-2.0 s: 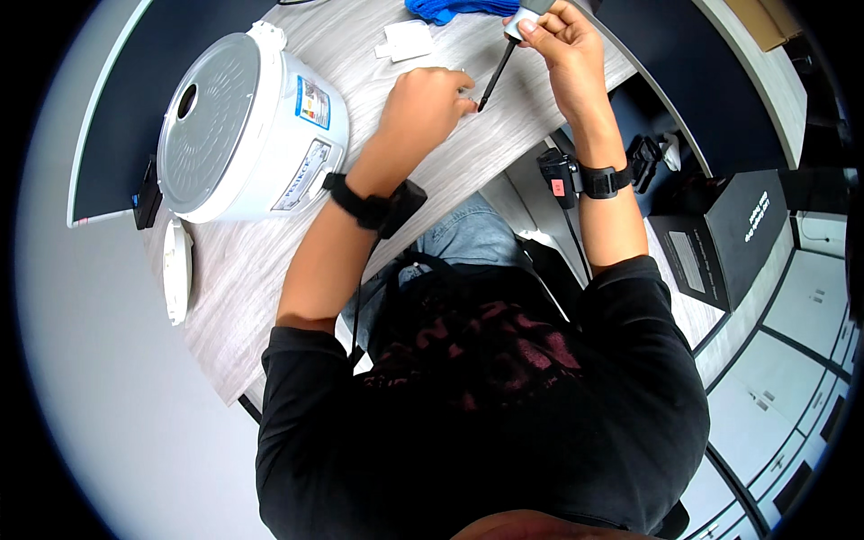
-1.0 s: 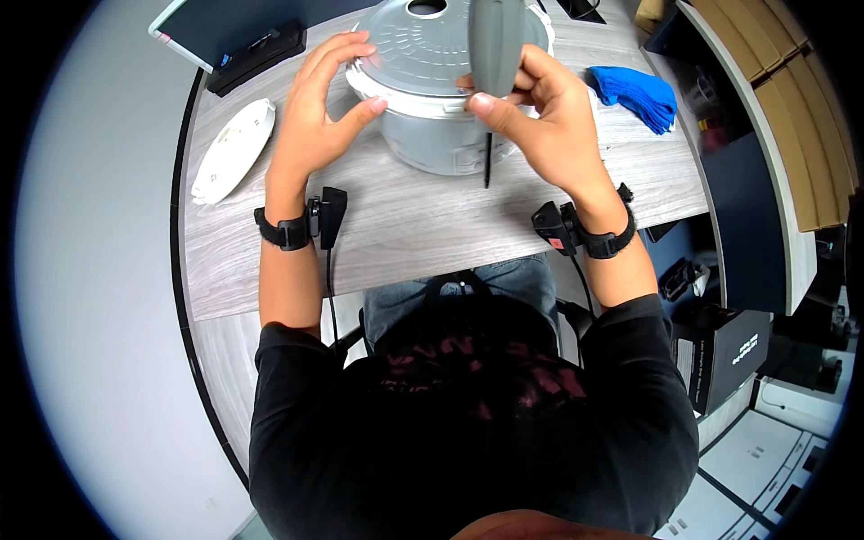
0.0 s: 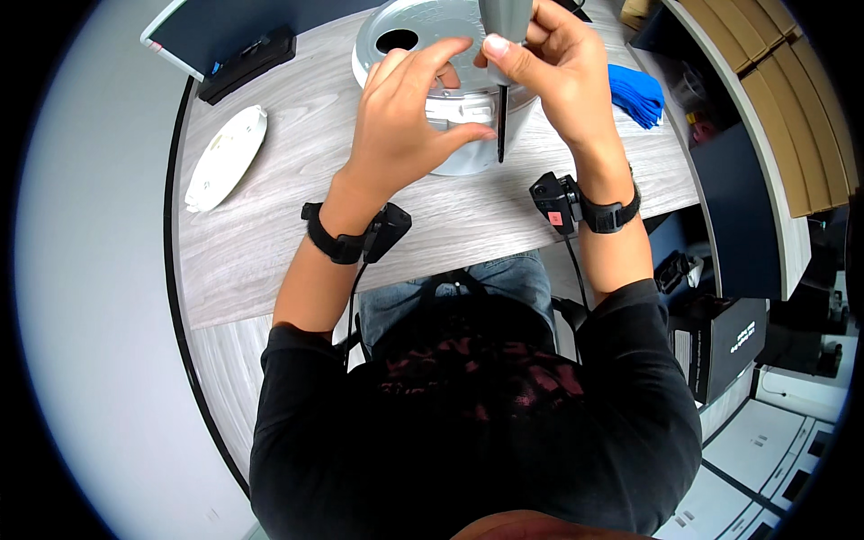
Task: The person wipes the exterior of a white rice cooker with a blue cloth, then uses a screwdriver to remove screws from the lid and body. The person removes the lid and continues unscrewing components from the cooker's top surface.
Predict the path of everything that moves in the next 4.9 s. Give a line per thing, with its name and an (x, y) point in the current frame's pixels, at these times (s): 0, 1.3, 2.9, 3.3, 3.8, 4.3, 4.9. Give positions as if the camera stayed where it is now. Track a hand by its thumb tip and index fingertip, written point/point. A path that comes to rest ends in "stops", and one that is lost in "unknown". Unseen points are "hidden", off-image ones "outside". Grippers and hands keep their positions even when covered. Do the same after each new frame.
gray-handled screwdriver: (504, 65) (455, 14) (456, 8) (451, 14) (456, 16) (447, 16) (444, 23)
left hand: (484, 132)/(470, 47) (449, 74)/(460, 67) (460, 74)/(454, 71) (455, 77)/(449, 69) (460, 78)/(453, 72) (470, 81)/(443, 72) (441, 97)/(463, 62)
right hand: (476, 44)/(477, 16) outside outside outside outside outside outside

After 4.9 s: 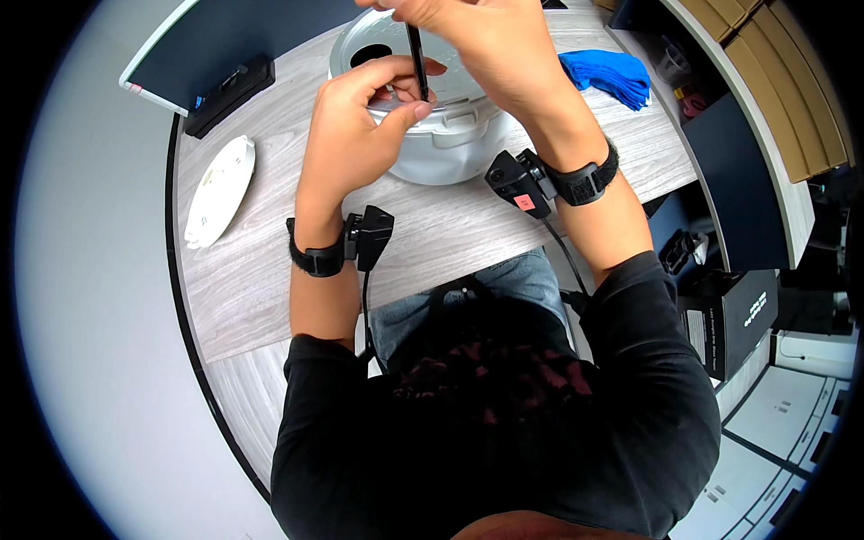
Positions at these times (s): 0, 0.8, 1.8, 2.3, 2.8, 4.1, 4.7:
gray-handled screwdriver: (413, 35) (477, 35) (650, 140) (644, 145) (641, 139) (521, 79) (504, 59)
small silver screw: hidden (448, 96) (589, 173) (592, 179) (601, 171) hidden hidden
left hand: (423, 109)/(439, 72) (450, 101)/(456, 71) (585, 174)/(580, 167) (589, 177)/(582, 167) (578, 196)/(590, 174) (419, 148)/(411, 115) (453, 134)/(463, 94)
right hand: outside outside (674, 120)/(669, 110) (664, 125)/(660, 115) (658, 115)/(651, 104) (502, 72)/(494, 65) outside/(490, 3)

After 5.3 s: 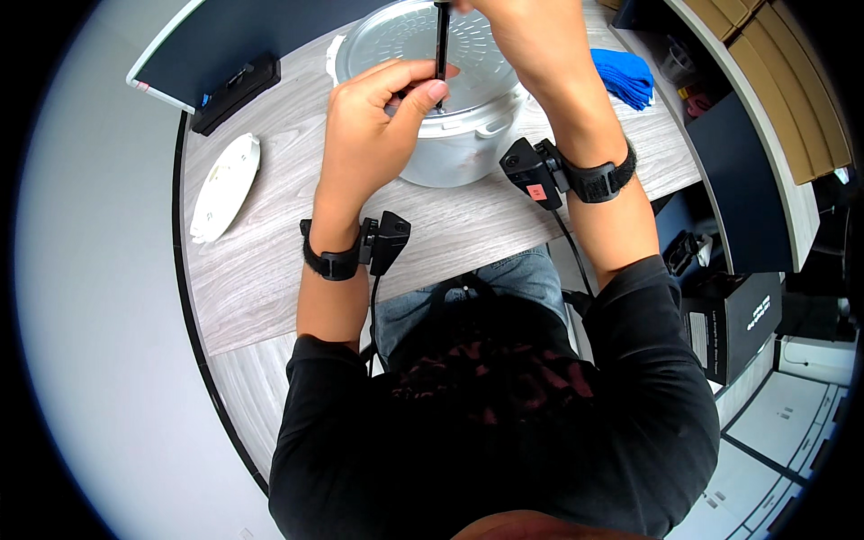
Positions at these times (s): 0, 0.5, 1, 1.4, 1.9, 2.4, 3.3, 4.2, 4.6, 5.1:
gray-handled screwdriver: (443, 30) (439, 33) (438, 34) (446, 40) (437, 46) (436, 47) (446, 57) (447, 57) (463, 60) (629, 105)
small silver screw: (440, 111) (440, 111) (440, 111) (441, 111) (443, 111) (442, 111) (441, 108) (441, 106) (442, 97) (564, 116)
left hand: (443, 86)/(451, 69) (443, 89)/(451, 72) (439, 92)/(447, 77) (445, 94)/(439, 88) (437, 123)/(430, 102) (432, 120)/(426, 102) (434, 117)/(425, 106) (439, 116)/(426, 105) (443, 106)/(429, 98) (569, 122)/(567, 115)
right hand: outside outside outside outside outside outside outside outside outside (702, 58)/(701, 30)

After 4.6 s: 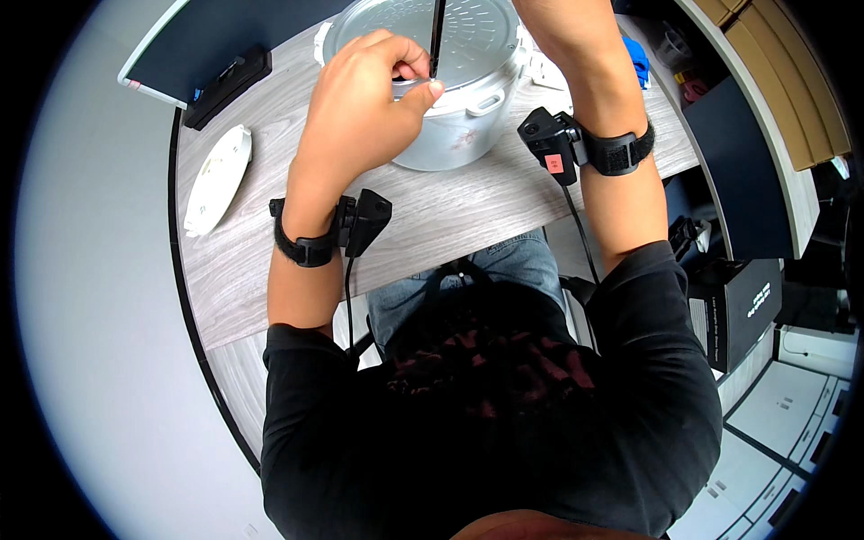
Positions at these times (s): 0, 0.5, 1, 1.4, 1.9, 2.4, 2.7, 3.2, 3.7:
white rice cooker: (428, 73) (428, 73) (428, 73) (428, 73) (428, 73) (428, 73) (428, 73) (428, 73) (441, 60)
gray-handled screwdriver: (439, 27) (622, 81) (665, 129) (660, 139) (645, 128) (519, 92) (516, 113) (521, 123) (521, 123)
small silver screw: (432, 81) (558, 97) hidden hidden hidden hidden hidden hidden hidden
left hand: (431, 88)/(417, 80) (562, 101)/(559, 94) (592, 137)/(592, 133) (590, 154)/(590, 154) (580, 152)/(580, 146) (536, 169)/(534, 164) (464, 145)/(467, 140) (374, 108)/(324, 56) (405, 92)/(364, 45)
right hand: outside (697, 36)/(696, 10) (690, 112)/(700, 102) (674, 125)/(689, 113) (651, 108)/(664, 92) (502, 71)/(512, 67) (500, 80)/(515, 86) (521, 56)/(527, 10) (512, 72)/(510, 9)

